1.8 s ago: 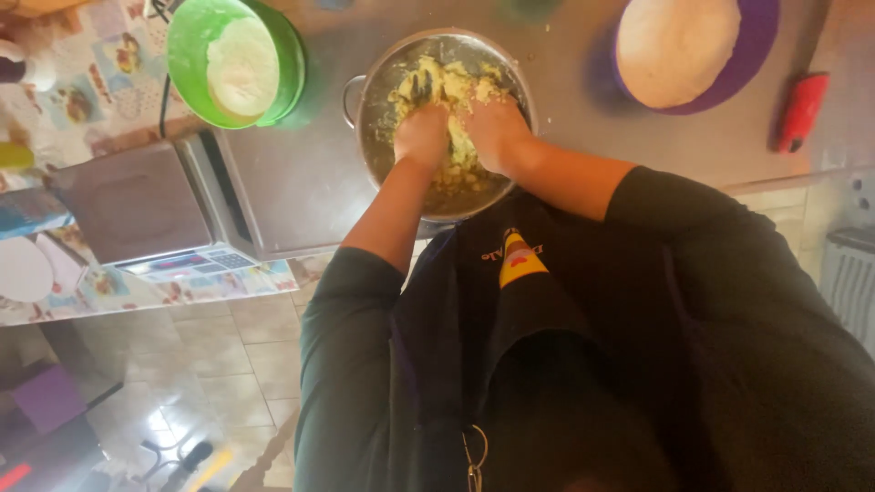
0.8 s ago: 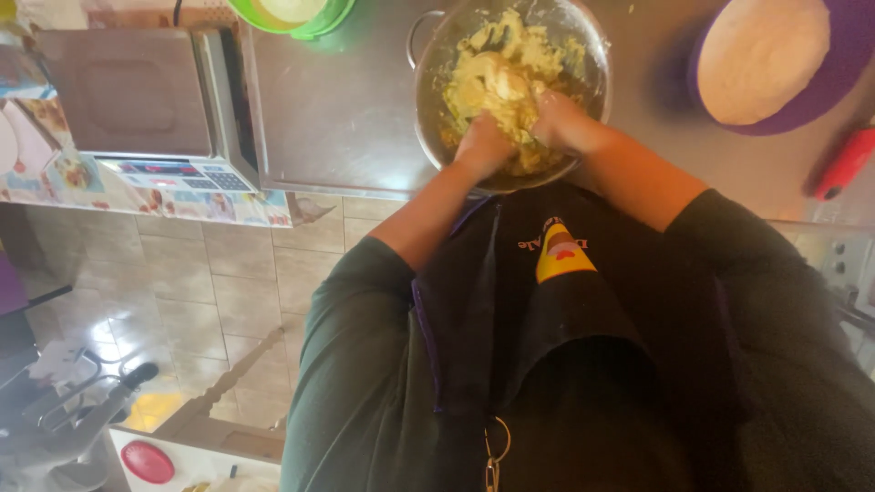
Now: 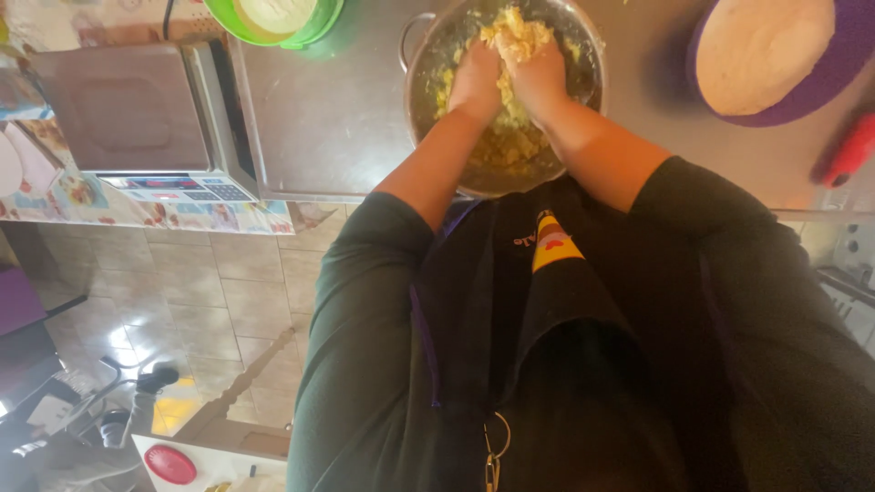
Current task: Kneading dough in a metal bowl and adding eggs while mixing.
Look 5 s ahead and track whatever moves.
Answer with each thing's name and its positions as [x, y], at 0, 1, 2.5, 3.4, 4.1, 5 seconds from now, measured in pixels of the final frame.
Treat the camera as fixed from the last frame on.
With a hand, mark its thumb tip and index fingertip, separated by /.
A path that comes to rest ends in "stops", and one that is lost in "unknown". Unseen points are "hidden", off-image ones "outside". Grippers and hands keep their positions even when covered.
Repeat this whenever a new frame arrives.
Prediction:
yellow dough: [511, 66] [503, 80] [502, 71] [506, 98] [509, 77] [512, 86]
left hand: [488, 80]/[492, 55] [472, 106]/[474, 85] [484, 120]/[479, 108] [464, 39]/[456, 36] [483, 107]/[492, 85] [499, 98]/[499, 86]
right hand: [507, 44]/[516, 31] [525, 112]/[529, 111] [535, 120]/[529, 115] [497, 38]/[501, 24] [544, 104]/[541, 107] [545, 118]/[548, 75]

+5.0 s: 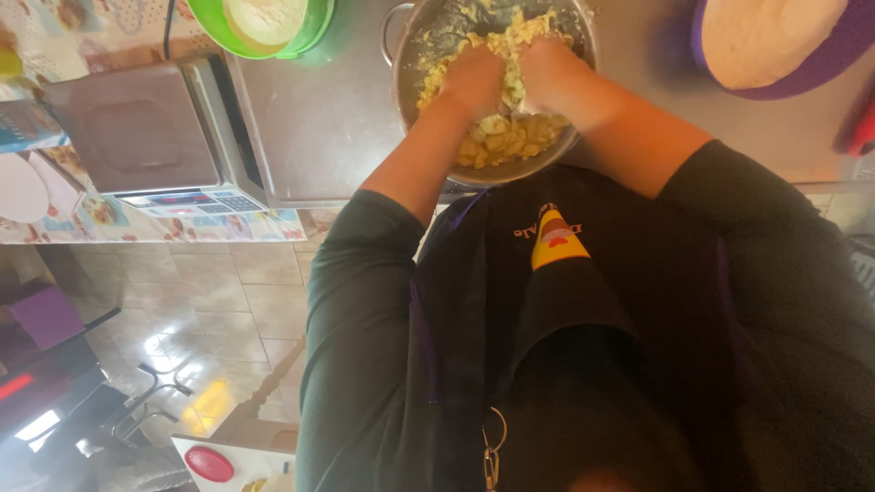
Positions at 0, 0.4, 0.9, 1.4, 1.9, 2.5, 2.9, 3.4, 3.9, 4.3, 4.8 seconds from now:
metal mixing bowl: [495, 87] [488, 96] [501, 96] [484, 109] [487, 105] [486, 84] [503, 98] [498, 98] [498, 96] [503, 88] [501, 89]
yellow dough: [503, 79] [490, 99] [494, 91] [488, 103] [487, 100] [479, 79] [494, 88] [490, 92] [494, 85] [495, 60] [497, 66]
left hand: [490, 93]/[490, 81] [463, 137]/[451, 104] [495, 137]/[471, 115] [484, 146]/[477, 142] [480, 141]/[472, 139] [456, 136]/[440, 126] [490, 134]/[482, 125] [463, 140]/[454, 145] [492, 133]/[488, 130] [491, 45]/[487, 72] [483, 44]/[506, 79]
right hand: [538, 110]/[539, 65] [535, 130]/[536, 85] [524, 116]/[518, 101] [534, 128]/[510, 82] [536, 114]/[538, 108] [540, 121]/[500, 82] [526, 102]/[521, 88] [527, 113]/[539, 105] [529, 98]/[528, 42] [500, 42]/[498, 31] [502, 57]/[508, 52]

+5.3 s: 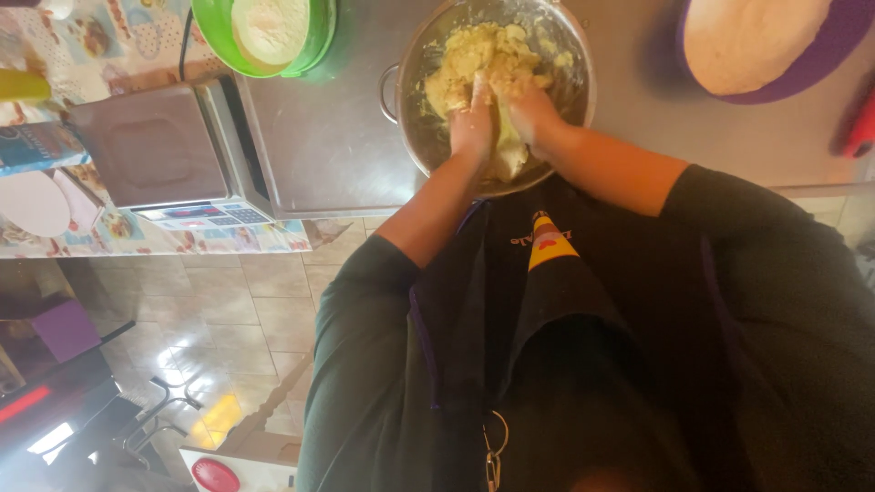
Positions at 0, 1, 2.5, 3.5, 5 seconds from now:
yellow dough: [489, 77] [494, 82] [493, 101] [487, 91] [494, 77]
left hand: [482, 82]/[475, 101] [501, 76]/[485, 106] [480, 136]/[462, 92] [467, 157]/[453, 137] [495, 85]/[489, 83]
right hand: [511, 97]/[520, 68] [521, 78]/[514, 75] [532, 89]/[511, 54] [545, 127]/[529, 83] [518, 67]/[512, 42]

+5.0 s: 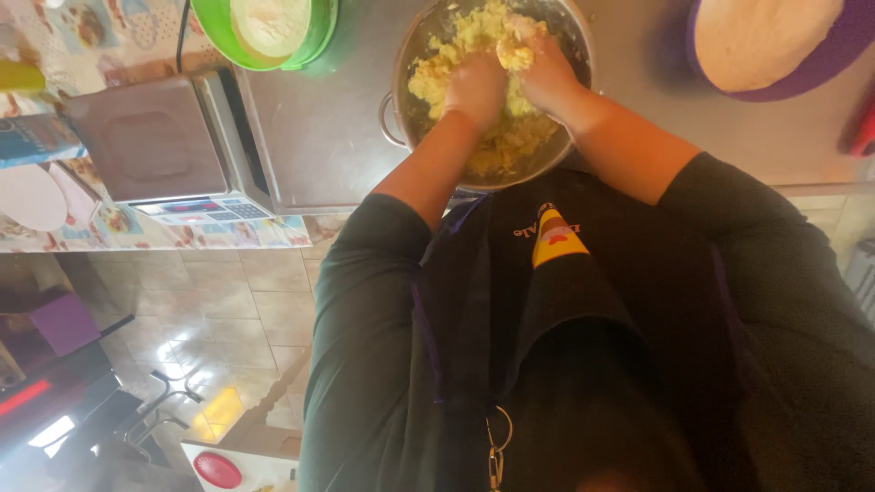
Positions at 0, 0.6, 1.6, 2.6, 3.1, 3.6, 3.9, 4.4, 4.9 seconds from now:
yellow dough: [485, 66] [482, 75] [490, 93] [486, 84] [489, 86] [499, 93] [487, 95] [490, 67] [489, 74]
left hand: [488, 73]/[482, 72] [461, 117]/[457, 104] [468, 144]/[460, 139] [460, 148]/[442, 145] [483, 121]/[465, 107] [476, 92]/[478, 87] [471, 106]/[459, 81] [471, 62]/[478, 67] [476, 63]/[486, 91]
right hand: [510, 55]/[504, 29] [516, 96]/[510, 93] [528, 150]/[508, 131] [534, 154]/[527, 107] [529, 104]/[515, 74] [523, 113]/[512, 43] [533, 117]/[506, 64] [492, 68]/[483, 48] [509, 77]/[503, 72]

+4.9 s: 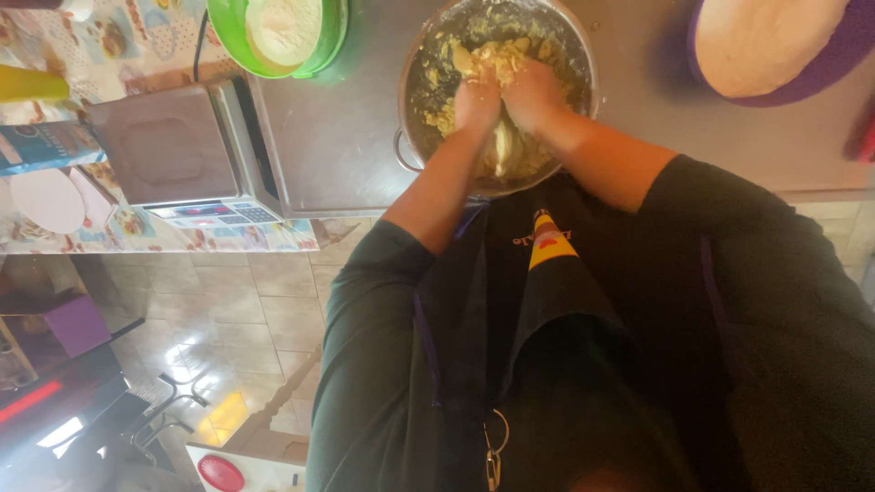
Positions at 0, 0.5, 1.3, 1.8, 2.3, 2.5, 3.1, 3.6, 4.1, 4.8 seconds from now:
yellow dough: [499, 79] [496, 77] [495, 86] [505, 81] [502, 86] [496, 110] [499, 78] [498, 75] [493, 73] [490, 72]
left hand: [487, 68]/[495, 96] [481, 90]/[495, 109] [471, 80]/[471, 80] [476, 67]/[489, 88] [474, 67]/[494, 82] [473, 80]/[482, 89] [484, 82]/[499, 98] [475, 74]/[482, 80] [480, 66]/[479, 85] [472, 58]/[486, 71]
right hand: [519, 82]/[513, 78] [509, 95]/[501, 96] [506, 66]/[516, 61] [495, 74]/[495, 80] [499, 66]/[496, 82] [504, 66]/[514, 49] [508, 79]/[504, 77] [509, 91]/[504, 80] [507, 71]/[510, 45] [499, 65]/[497, 62]

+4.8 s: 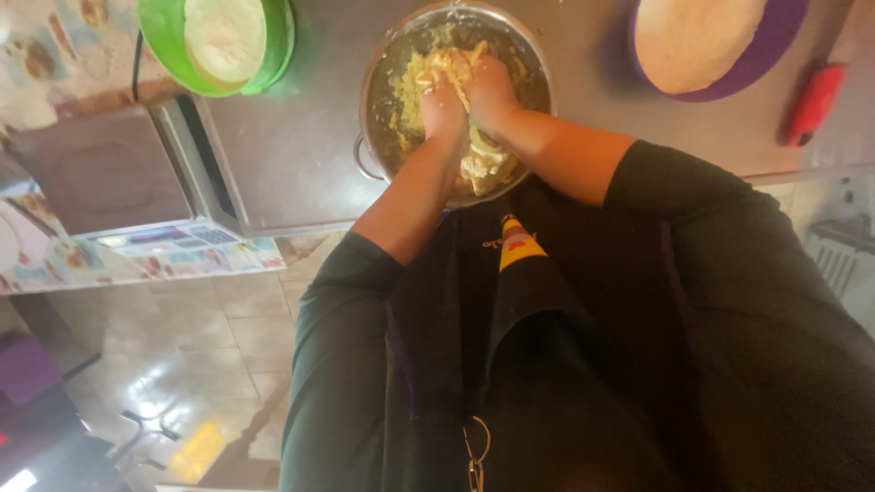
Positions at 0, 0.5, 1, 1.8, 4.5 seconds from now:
yellow dough: [457, 85] [455, 113] [460, 102] [468, 77] [457, 82]
left hand: [436, 72]/[453, 84] [449, 185]/[430, 166] [467, 139]/[459, 130] [483, 140]/[477, 113] [459, 140]/[445, 120]
right hand: [465, 77]/[463, 74] [508, 136]/[505, 94] [508, 138]/[513, 104] [525, 144]/[530, 126] unknown

